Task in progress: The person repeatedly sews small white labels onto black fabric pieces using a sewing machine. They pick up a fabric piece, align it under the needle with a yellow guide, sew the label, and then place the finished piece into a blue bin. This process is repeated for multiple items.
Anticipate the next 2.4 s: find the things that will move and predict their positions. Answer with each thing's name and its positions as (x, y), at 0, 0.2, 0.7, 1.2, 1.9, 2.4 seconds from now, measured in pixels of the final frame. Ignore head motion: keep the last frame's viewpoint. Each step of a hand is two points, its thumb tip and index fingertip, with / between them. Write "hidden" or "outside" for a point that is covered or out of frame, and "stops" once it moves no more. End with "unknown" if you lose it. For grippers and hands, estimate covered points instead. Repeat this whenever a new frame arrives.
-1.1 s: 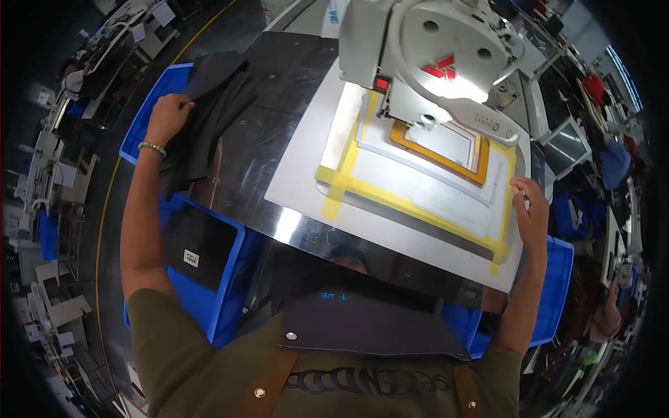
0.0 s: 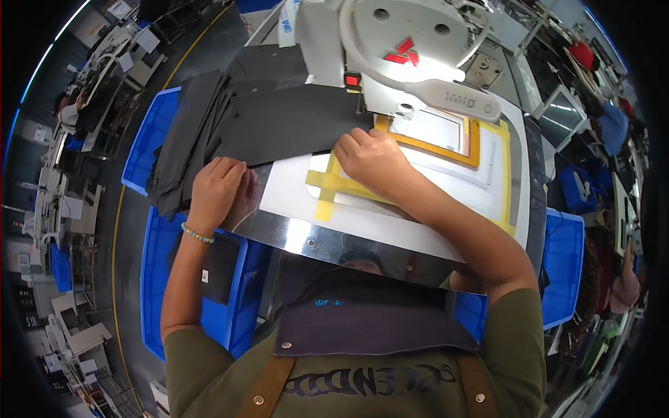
black fabric piece: (291, 122) (309, 122) (421, 133) stops
left hand: (241, 177)/(242, 167) (258, 169)/(265, 157) (352, 151)/(359, 146) (352, 148)/(355, 143) (340, 156)/(349, 137) (335, 160)/(346, 139)
right hand: (355, 159)/(352, 153) (381, 161)/(379, 157) (479, 184)/(476, 176) (477, 184)/(474, 177) (482, 202)/(484, 181) (481, 202)/(482, 185)

